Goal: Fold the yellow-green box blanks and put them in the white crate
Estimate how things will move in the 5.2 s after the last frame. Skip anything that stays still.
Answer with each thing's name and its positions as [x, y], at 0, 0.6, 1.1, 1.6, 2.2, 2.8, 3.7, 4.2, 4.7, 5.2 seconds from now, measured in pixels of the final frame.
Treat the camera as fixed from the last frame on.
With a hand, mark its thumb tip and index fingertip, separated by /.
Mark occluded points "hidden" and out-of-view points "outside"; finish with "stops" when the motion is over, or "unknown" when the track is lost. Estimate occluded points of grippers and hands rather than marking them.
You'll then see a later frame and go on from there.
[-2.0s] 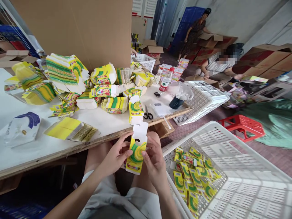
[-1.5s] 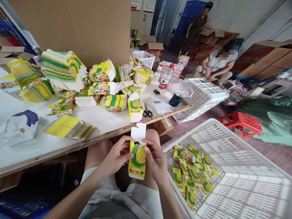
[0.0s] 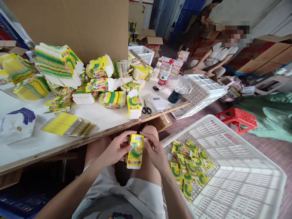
yellow-green box blank: [134, 103] [133, 102] [149, 126] [139, 144] [143, 145] [141, 158] [140, 150] [150, 155] hidden hidden
yellow-green box blank: hidden hidden [134, 103] [134, 103] [134, 103] [134, 103] [134, 103] [134, 103] [133, 103] [148, 129]
left hand: [135, 147]/[137, 133] [135, 112]/[136, 106] [137, 134]/[143, 131] [136, 138]/[148, 134] [139, 144]/[135, 129] [140, 155]/[139, 142] [140, 147]/[144, 136] [148, 151]/[153, 139] [135, 114]/[137, 111] [134, 151]/[144, 147]
right hand: [141, 139]/[139, 133] [170, 145]/[173, 142] [159, 138]/[151, 137] [146, 143]/[146, 141] [147, 145]/[152, 138] [149, 146]/[147, 150] [143, 145]/[144, 135] [154, 145]/[153, 139] [160, 142]/[159, 139] [153, 135]/[152, 133]

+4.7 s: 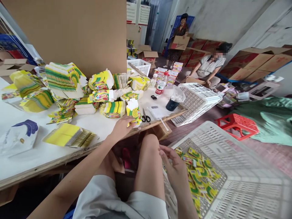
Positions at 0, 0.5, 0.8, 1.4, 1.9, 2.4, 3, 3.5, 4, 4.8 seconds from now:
yellow-green box blank: [133, 113] [148, 138] [133, 149] [133, 150] [137, 168] [137, 167] [135, 165] [133, 161] [144, 166] [152, 166]
left hand: [135, 124]/[137, 120] [135, 161]/[145, 156] [128, 148]/[135, 138] [133, 149]/[133, 144] [135, 162]/[133, 152] [135, 164]/[133, 145] [133, 162]/[135, 147] [134, 160]/[133, 144] [143, 162]/[147, 148] [148, 159]/[153, 145]
right hand: [160, 152]/[159, 148] [153, 144]/[151, 142] [141, 150]/[142, 148] [136, 153]/[137, 155] [143, 151]/[139, 152] [145, 150]/[141, 149] [138, 154]/[137, 145] [136, 153]/[135, 141] [150, 153]/[149, 148] [162, 155]/[160, 153]

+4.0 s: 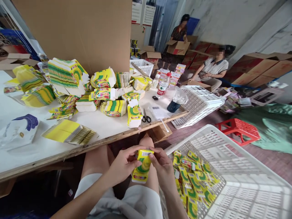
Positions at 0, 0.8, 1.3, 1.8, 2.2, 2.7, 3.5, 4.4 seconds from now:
yellow-green box blank: [143, 165] [150, 165] hidden hidden hidden hidden hidden hidden
yellow-green box blank: [135, 112] [135, 112] [134, 112] [140, 139] [123, 152] [121, 152] [121, 162] [122, 164]
left hand: [142, 161]/[147, 147] [148, 159]/[153, 145] [133, 123]/[136, 120] [128, 164]/[134, 155] [118, 153]/[129, 146] [119, 149]/[115, 135] [120, 158]/[123, 143] [123, 160]/[126, 146]
right hand: [149, 153]/[148, 148] [162, 155]/[160, 153] [158, 153]/[156, 151] unknown

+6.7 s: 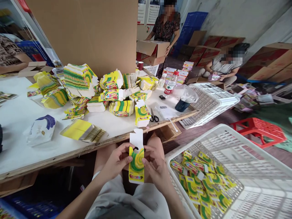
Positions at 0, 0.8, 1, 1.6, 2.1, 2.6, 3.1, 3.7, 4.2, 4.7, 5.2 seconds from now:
yellow-green box blank: [136, 161] [135, 165] [135, 164] [137, 166] [186, 167] [162, 163] [187, 155] hidden hidden hidden hidden
yellow-green box blank: [142, 112] [142, 112] [142, 112] [142, 112] [142, 112] [142, 112] [142, 112] [154, 134] [135, 150] [139, 151] [136, 163]
right hand: [143, 158]/[142, 146] [140, 155]/[139, 148] [140, 154]/[139, 148] [142, 154]/[140, 149] [194, 156]/[195, 156] [173, 155]/[172, 152] [191, 152]/[192, 148] [159, 140]/[156, 139] [140, 153]/[141, 149] [142, 151]/[145, 139] [145, 147]/[142, 147]

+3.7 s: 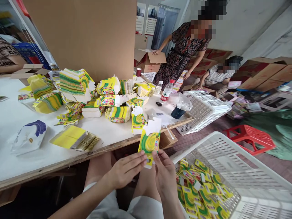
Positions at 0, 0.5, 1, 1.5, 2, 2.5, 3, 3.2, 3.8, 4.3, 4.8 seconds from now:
yellow-green box blank: [150, 142] [130, 160] [133, 161] [130, 175] [130, 171] [135, 171] hidden hidden hidden hidden hidden
yellow-green box blank: [138, 120] [138, 120] [138, 120] [138, 120] [138, 120] [138, 120] [139, 120] [142, 121] [147, 170] [142, 169] [141, 175]
left hand: [137, 167]/[147, 160] [129, 157]/[138, 153] [130, 162]/[128, 144] [127, 172]/[129, 150] [129, 168]/[131, 151] [137, 169]/[139, 153] [140, 128]/[143, 124] [135, 131]/[142, 128] [143, 162]/[151, 153] [143, 160]/[147, 163] [140, 168]/[142, 153]
right hand: [154, 151]/[152, 148] [135, 165]/[136, 160] [137, 162]/[140, 148] [140, 158]/[137, 157] [134, 162]/[132, 151] [140, 157]/[139, 153] [179, 169]/[179, 166] [168, 162]/[161, 159] [154, 165]/[153, 161] [147, 166]/[145, 165] [146, 168]/[149, 155]

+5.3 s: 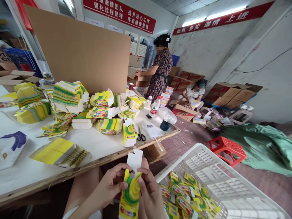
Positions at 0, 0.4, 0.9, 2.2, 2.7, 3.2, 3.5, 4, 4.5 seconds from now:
yellow-green box blank: [130, 131] [130, 131] [130, 131] [129, 132] [133, 172] [126, 176] [128, 182] [129, 196] [125, 189]
left hand: [130, 184]/[131, 171] [128, 190]/[128, 164] [127, 181]/[128, 171] [129, 140]/[132, 137] [126, 177]/[129, 165] [126, 169]/[128, 165] [125, 179]/[124, 162] [128, 191]/[127, 168] [124, 185]/[129, 169]
right hand: [139, 177]/[136, 170] [141, 177]/[141, 171] unknown

